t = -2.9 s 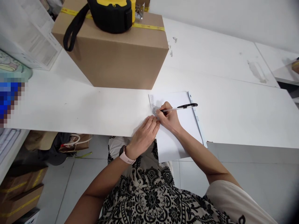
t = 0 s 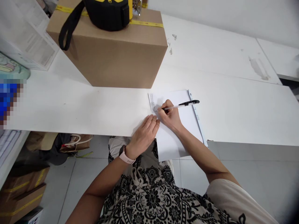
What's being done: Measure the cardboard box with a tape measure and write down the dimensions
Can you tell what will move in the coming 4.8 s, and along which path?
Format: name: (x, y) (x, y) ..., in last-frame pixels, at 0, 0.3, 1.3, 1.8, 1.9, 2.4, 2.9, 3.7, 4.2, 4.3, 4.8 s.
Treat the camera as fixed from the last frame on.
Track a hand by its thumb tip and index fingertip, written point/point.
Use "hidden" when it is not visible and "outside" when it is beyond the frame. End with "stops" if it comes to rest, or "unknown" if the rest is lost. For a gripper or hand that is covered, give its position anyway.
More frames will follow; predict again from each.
black and clear pen: (178, 106) (178, 106) (185, 132) stops
yellow and black tape measure: (108, 12) (108, 12) (108, 12) (112, 19) (119, 30) (123, 29) (20, 78) outside (86, 111) (98, 126) (94, 132)
cardboard box with yellow tape: (112, 48) (112, 48) (112, 48) (112, 48) (112, 48) (112, 48) (126, 65) (141, 91) (138, 98) stops
left hand: (154, 132)/(159, 120) (154, 132)/(159, 120) (86, 10)/outside outside/(104, 13) (117, 9)/(109, 22) (138, 43)/outside outside/(2, 50) unknown
right hand: (158, 110)/(164, 111) (158, 109)/(164, 111) (169, 65)/(176, 40) (139, 12)/(136, 8) (147, 28)/(144, 16) (150, 21)/(148, 28) (184, 63)/(174, 67) (203, 71)/(192, 72) unknown

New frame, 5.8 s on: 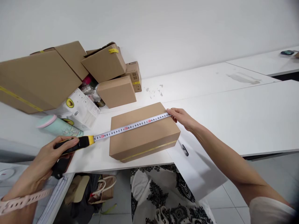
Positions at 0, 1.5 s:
left hand: (82, 138)/(78, 140) (78, 132)/(78, 138)
right hand: (164, 109)/(173, 117) (159, 112)/(163, 112)

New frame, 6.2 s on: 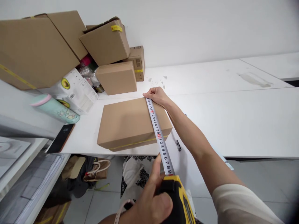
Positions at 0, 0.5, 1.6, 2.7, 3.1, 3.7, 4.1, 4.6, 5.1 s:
yellow and black tape measure: (177, 200) (171, 183) (171, 184) (170, 184) (168, 184) (182, 210) (142, 190) (91, 160) (65, 192)
left hand: (173, 186)/(169, 148) (163, 151)/(159, 134) (164, 155)/(159, 135) (161, 154)/(159, 135) (160, 158)/(159, 136) outside/(178, 162) (141, 201)/(137, 161) (73, 161)/(85, 136) (41, 177)/(88, 139)
right hand: (142, 94)/(149, 97) (143, 94)/(149, 97) (143, 94)/(149, 97) (143, 94)/(149, 97) (144, 91)/(151, 94) (182, 122)/(186, 128) (187, 132)/(179, 129) (171, 130)/(166, 124) (162, 105)/(163, 96)

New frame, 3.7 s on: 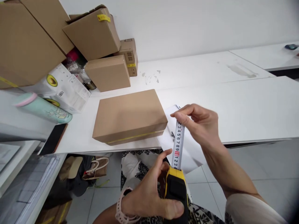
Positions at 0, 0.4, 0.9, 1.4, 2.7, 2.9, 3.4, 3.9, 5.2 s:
yellow and black tape measure: (177, 192) (140, 179) (87, 157) (61, 188) (164, 180) (154, 170) (164, 185) (166, 186) (129, 139)
cardboard box with yellow tape: (129, 116) (129, 116) (129, 116) (128, 120) (114, 94) stops
left hand: (186, 216)/(173, 152) (139, 189)/(134, 154) (67, 159)/(79, 134) (32, 175)/(81, 135) (146, 144)/(159, 137) (139, 141)/(156, 138) (144, 155)/(161, 146) (149, 154)/(163, 147) (134, 138)/(122, 126)
right hand: (174, 112)/(178, 118) (180, 122)/(172, 121) (165, 122)/(160, 117) (155, 98)/(155, 89) (142, 86)/(134, 86) (145, 90)/(135, 90) (135, 93)/(139, 98) (136, 93)/(139, 98) (150, 124)/(148, 113)

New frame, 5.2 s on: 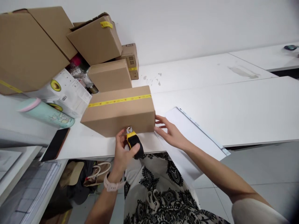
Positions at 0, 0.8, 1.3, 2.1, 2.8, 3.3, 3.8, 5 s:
black and clear pen: hidden (171, 129) (179, 123) (175, 121) (175, 125) stops
yellow and black tape measure: (134, 143) (136, 122) (133, 124) stops
left hand: (139, 142)/(126, 130) (139, 126)/(136, 115) (165, 151)/(163, 138) (161, 147)/(166, 140) stops
right hand: (155, 127)/(152, 116) (169, 121)/(165, 122) (169, 115)/(166, 121) (159, 129)/(162, 129) (159, 130)/(165, 132) stops

